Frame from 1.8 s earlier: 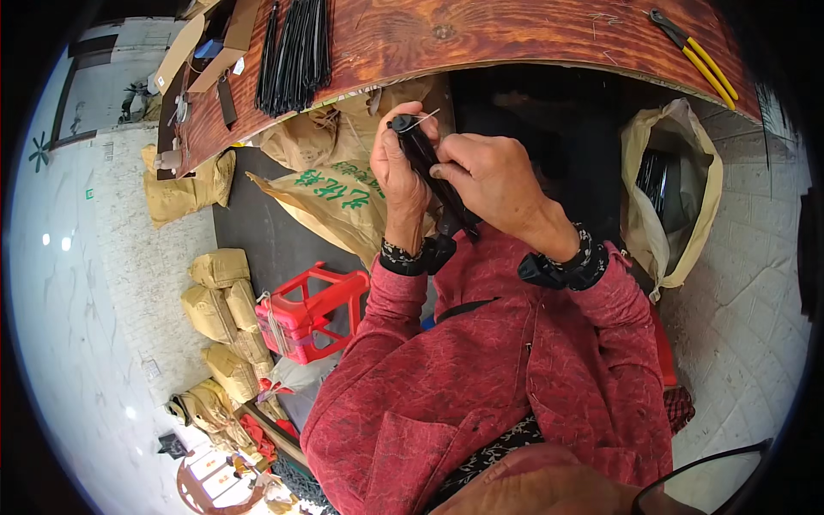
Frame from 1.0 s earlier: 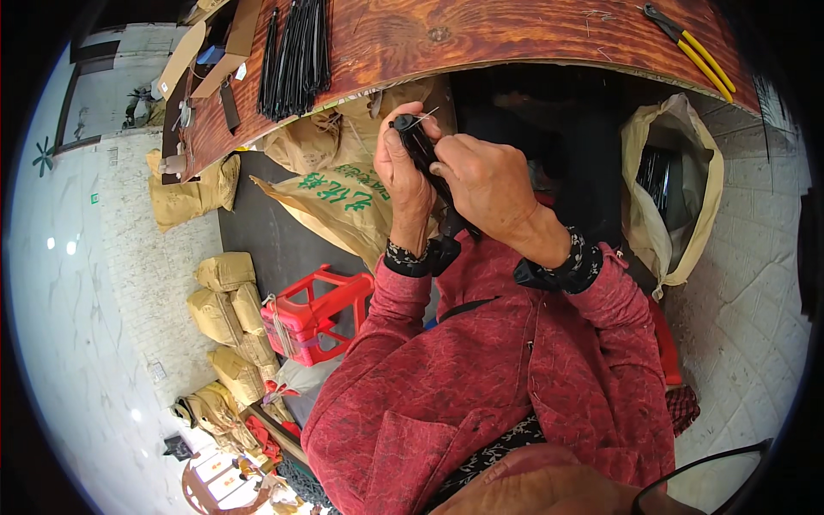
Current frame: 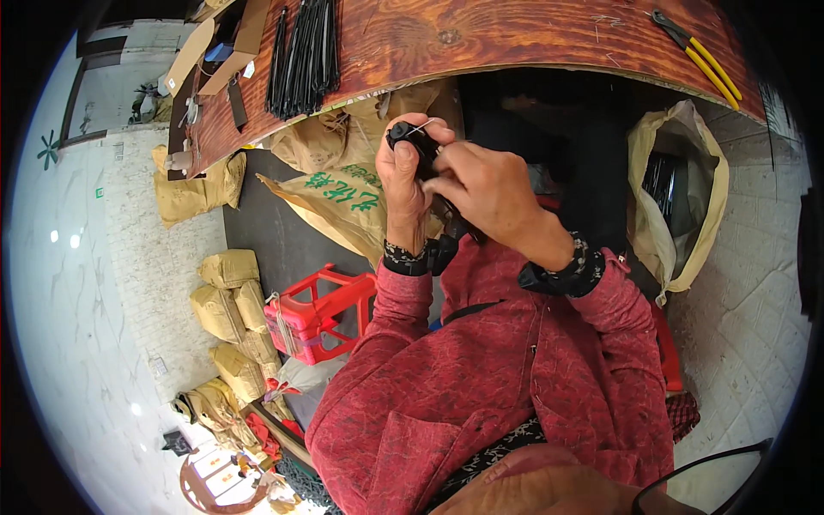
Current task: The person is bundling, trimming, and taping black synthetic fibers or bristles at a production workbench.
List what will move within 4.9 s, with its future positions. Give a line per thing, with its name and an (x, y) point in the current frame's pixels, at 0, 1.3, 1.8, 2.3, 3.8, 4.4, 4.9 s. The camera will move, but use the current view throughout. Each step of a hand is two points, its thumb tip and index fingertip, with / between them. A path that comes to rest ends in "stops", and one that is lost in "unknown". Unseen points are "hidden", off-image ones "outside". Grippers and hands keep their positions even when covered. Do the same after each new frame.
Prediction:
black umbrella rib and shaft bundle: (427, 157) (441, 155) (423, 124) (435, 111) (428, 132) (433, 133) (437, 130)
yellow-handled cutting pliers: (694, 50) (694, 50) (694, 50) (694, 50) (555, 152) stops
left hand: (402, 149)/(420, 115) (426, 120)/(440, 94) (421, 116)/(436, 99) (435, 111)/(448, 94) (435, 136)/(447, 119) (442, 137)/(451, 116) (445, 136)/(456, 114)
right hand: (440, 181)/(451, 168) (467, 146)/(467, 139) (456, 115)/(448, 100) (460, 114)/(458, 107) (510, 169)/(523, 173) (520, 164)/(522, 152) (525, 166)/(519, 151)

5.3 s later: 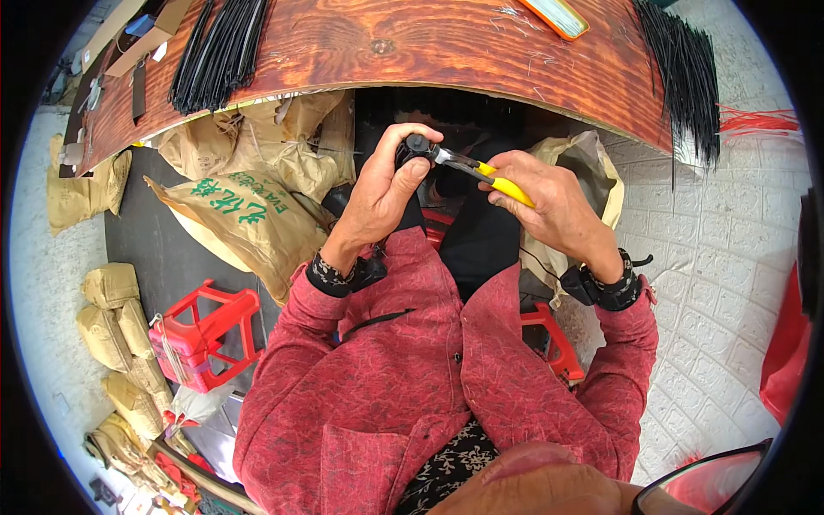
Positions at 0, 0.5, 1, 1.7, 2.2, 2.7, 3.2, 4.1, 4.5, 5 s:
black umbrella rib and shaft bundle: (413, 152) (418, 155) (422, 147) (424, 152) (422, 156) (431, 168) stops
yellow-handled cutting pliers: (485, 174) (491, 181) (491, 178) (495, 185) (497, 180) (497, 194) (499, 187) (488, 183) (496, 192) (488, 183)
right hand: (497, 197)/(495, 180) (490, 208)/(509, 199) (495, 207)/(503, 195) (492, 200)/(500, 209) (505, 223)/(525, 183) (530, 248)/(514, 231) (536, 220)/(539, 222) (519, 231)/(505, 216) (526, 213)/(499, 219) (499, 202)/(487, 207)

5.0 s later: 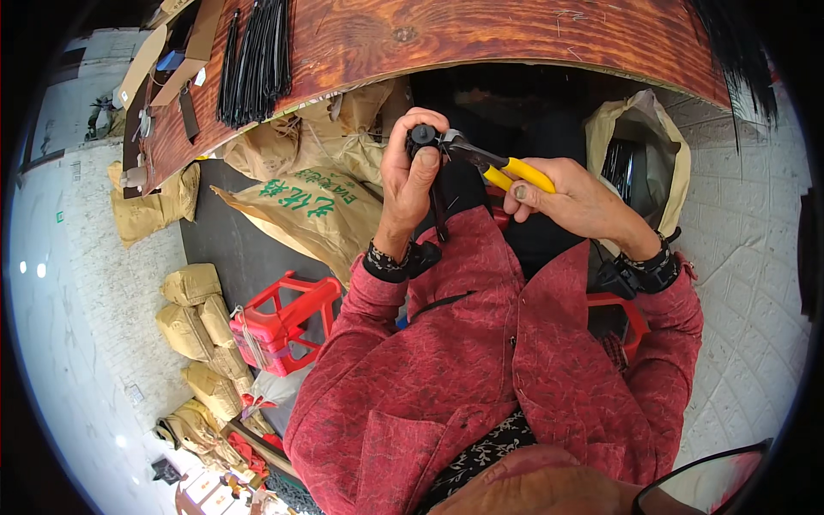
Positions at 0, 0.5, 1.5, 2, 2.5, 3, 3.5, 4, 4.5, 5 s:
black umbrella rib and shaft bundle: (433, 167) (436, 162) (448, 138) (373, 181) (356, 195) (362, 205) (430, 203) (455, 206) (410, 170) (415, 163)
yellow-handled cutting pliers: (498, 169) (506, 164) (523, 143) (582, 34) (573, 17) (573, 48) (586, 59) stops
left hand: (434, 152)/(440, 125) (439, 148)/(444, 123) (471, 134)/(461, 111) (334, 136)/(375, 99) (312, 148)/(359, 118) (307, 160)/(341, 134) (343, 159)/(348, 155) (427, 203)/(454, 216) (389, 185)/(389, 167) (399, 179)/(385, 158)
right hand: (511, 188)/(506, 193) (511, 182)/(518, 199) (533, 163)/(543, 156) (593, 60)/(606, 38) (606, 45)/(606, 17) (603, 77)/(602, 53) (441, 233)/(430, 201) (445, 218)/(446, 201) (394, 198)/(406, 179) (400, 188)/(419, 168)

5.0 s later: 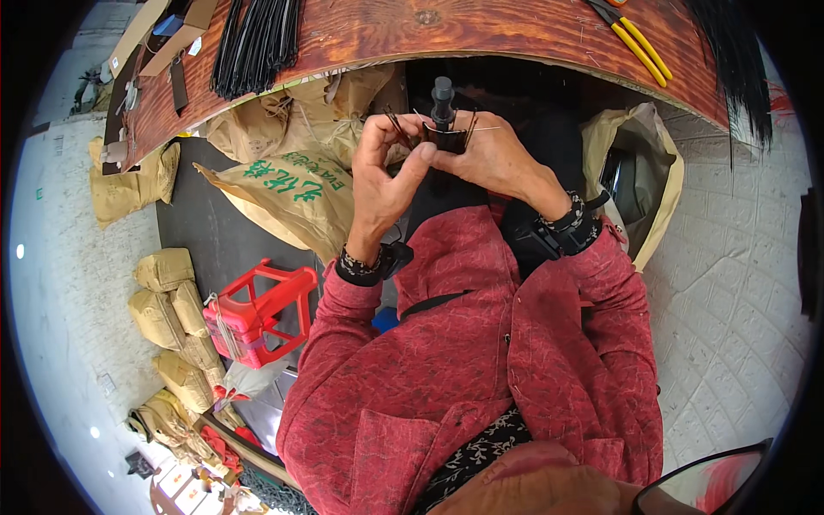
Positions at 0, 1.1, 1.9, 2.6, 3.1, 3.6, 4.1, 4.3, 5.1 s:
black umbrella rib and shaft bundle: (444, 131) (407, 133) (407, 154) (403, 150) (413, 145) (417, 146) (424, 138) (425, 136) (412, 139)
left hand: (429, 145)/(415, 120) (422, 149)/(402, 120) (433, 165)/(409, 142) (433, 142)/(421, 137) (438, 141)/(426, 135) (447, 135)/(436, 132) (444, 129)/(435, 122) (448, 133)/(439, 125) (399, 131)/(398, 111)
right hand: (423, 159)/(442, 140) (462, 140)/(454, 135) (477, 153)/(473, 148) (458, 142)/(459, 136) unknown

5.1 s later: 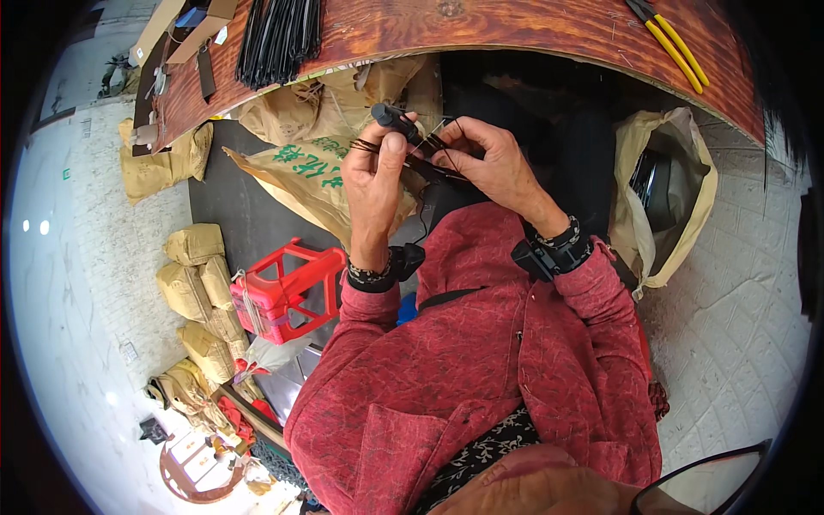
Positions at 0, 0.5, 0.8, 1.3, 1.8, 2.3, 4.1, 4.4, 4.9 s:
black umbrella rib and shaft bundle: (417, 144) (432, 140) (433, 139) (446, 147) (454, 143) (442, 147) stops
left hand: (400, 138)/(402, 117) (413, 139)/(408, 115) (427, 146)/(411, 113) (419, 138)/(423, 121) (429, 134)/(432, 118) (415, 139)/(421, 118) (429, 153)/(416, 117) stops
right hand: (440, 156)/(441, 146) (446, 156)/(451, 140) (448, 155)/(454, 140) (460, 158)/(468, 142) (468, 153)/(477, 138) (458, 156)/(466, 140) stops

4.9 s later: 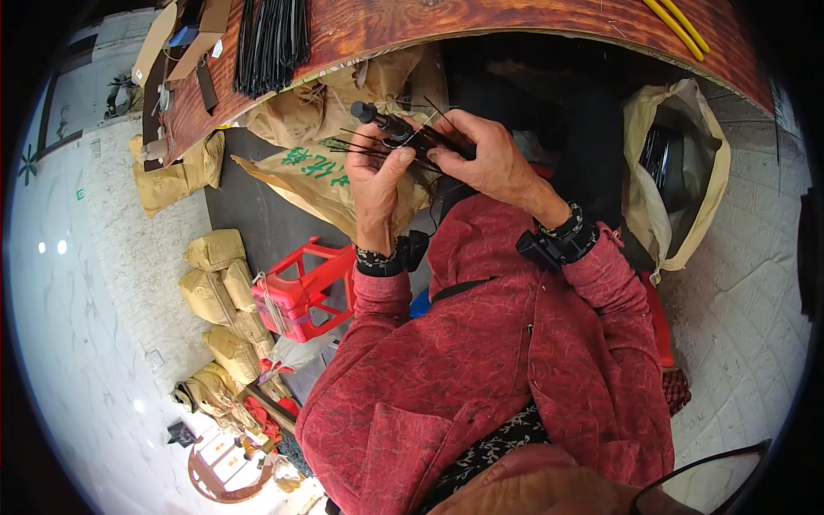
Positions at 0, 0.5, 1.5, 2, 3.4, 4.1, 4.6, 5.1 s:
left hand: (407, 151)/(390, 124) (411, 145)/(388, 119) (418, 139)/(403, 109) (396, 130)/(403, 108) (418, 137)/(413, 106) (418, 134)/(416, 106) (411, 138)/(405, 108) (404, 151)/(404, 123)
right hand: (434, 156)/(440, 137) (432, 154)/(439, 136) (436, 156)/(446, 132) (434, 153)/(444, 131) (444, 141)/(448, 131) (448, 137)/(455, 132) (431, 135)/(437, 136) (428, 147)/(433, 147)

